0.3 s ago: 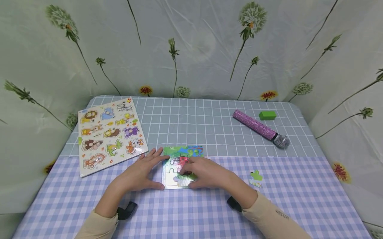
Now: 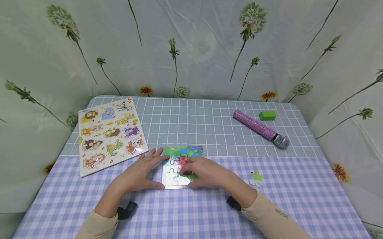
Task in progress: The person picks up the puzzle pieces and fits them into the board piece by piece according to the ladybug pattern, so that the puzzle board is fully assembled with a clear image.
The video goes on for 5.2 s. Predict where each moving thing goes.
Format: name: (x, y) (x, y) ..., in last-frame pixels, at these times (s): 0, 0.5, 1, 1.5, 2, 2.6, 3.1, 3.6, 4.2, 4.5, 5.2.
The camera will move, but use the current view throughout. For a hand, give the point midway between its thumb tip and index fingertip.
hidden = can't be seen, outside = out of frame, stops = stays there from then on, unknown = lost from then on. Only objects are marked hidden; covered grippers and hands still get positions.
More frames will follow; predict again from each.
right hand: (183, 183) (182, 183) (182, 183) (182, 183) (182, 182) (185, 180) (219, 170) (248, 177) (256, 182) stops

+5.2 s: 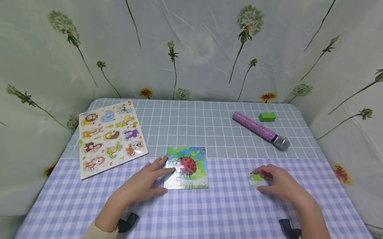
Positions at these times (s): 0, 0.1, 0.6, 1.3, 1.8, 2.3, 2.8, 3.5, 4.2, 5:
light green jigsaw piece: (256, 179) (256, 179) (250, 175) (232, 173) (218, 176) (212, 177) (206, 177) (203, 179) stops
right hand: (254, 184) (253, 184) (248, 179) (230, 177) (217, 179) (210, 180) (206, 181) (202, 183) (201, 182) (199, 183)

